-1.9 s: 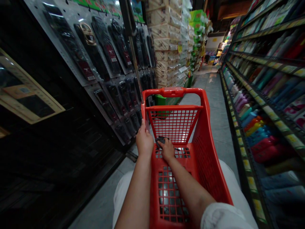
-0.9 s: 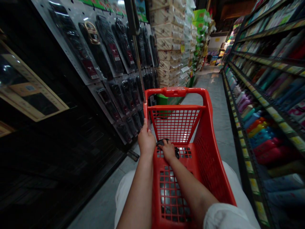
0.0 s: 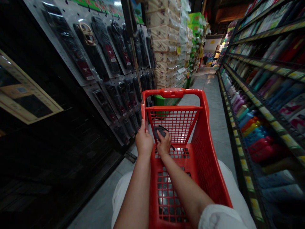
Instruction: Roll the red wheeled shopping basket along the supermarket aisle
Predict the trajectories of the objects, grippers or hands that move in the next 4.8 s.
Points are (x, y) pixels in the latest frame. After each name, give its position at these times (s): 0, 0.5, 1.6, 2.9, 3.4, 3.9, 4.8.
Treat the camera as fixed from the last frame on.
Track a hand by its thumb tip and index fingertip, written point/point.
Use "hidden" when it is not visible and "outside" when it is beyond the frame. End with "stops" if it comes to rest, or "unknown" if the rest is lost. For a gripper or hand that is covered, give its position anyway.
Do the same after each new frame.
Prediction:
red plastic shopping cart: (178, 153) (178, 154) (177, 153) (173, 152) stops
gray and yellow cleaning cloth: (161, 132) (170, 133) (181, 142) (162, 148) (180, 146) (173, 150) (152, 154)
right hand: (163, 143)/(159, 132) (169, 141)/(169, 129) (182, 150)/(178, 140) (160, 150)/(156, 147) (180, 148)/(178, 146) (169, 157)/(169, 151) (155, 158)/(151, 153)

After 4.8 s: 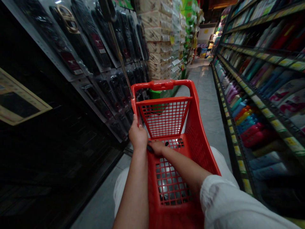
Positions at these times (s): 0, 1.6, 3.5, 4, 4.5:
gray and yellow cleaning cloth: (151, 148) (183, 144) (143, 121) (144, 129) (146, 136)
right hand: (154, 151)/(150, 146) (174, 145)/(178, 144) (143, 128)/(142, 116) unknown

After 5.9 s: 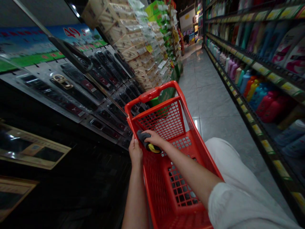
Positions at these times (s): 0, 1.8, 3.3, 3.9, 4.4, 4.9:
gray and yellow cleaning cloth: (146, 140) hidden (146, 146) (133, 131) (130, 124) (144, 158)
left hand: (135, 137)/(136, 132) (135, 137)/(136, 132) (132, 134)/(132, 130) (129, 142)/(136, 134) (129, 142)/(136, 134) (126, 145)/(136, 134)

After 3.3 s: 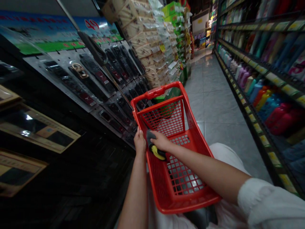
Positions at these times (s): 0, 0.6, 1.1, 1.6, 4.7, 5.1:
gray and yellow cleaning cloth: (153, 142) (142, 126) (140, 119) (151, 153) (154, 139) (147, 126)
left hand: (141, 129)/(140, 124) (136, 136)/(143, 129) (136, 136)/(143, 129) (133, 139)/(143, 129) (142, 129)/(145, 126) (143, 130)/(145, 125)
right hand: (151, 143)/(147, 139) (144, 130)/(139, 124) (140, 125)/(136, 119) (156, 159)/(146, 154) (153, 141)/(152, 130) (149, 132)/(144, 121)

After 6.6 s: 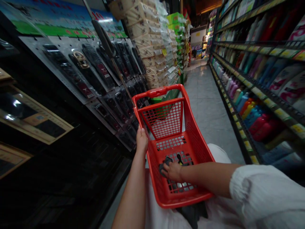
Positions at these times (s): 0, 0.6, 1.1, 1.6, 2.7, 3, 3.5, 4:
gray and yellow cleaning cloth: (166, 166) (166, 160) (174, 156) (166, 159) (170, 163) (171, 164) (174, 178) (179, 144)
right hand: (170, 177)/(163, 174) (170, 170)/(161, 162) (179, 169)/(168, 157) (170, 167)/(165, 164) unknown

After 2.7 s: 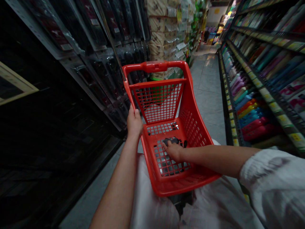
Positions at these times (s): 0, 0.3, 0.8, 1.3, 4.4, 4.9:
gray and yellow cleaning cloth: (161, 151) (161, 152) (163, 165) (174, 132) hidden (181, 152)

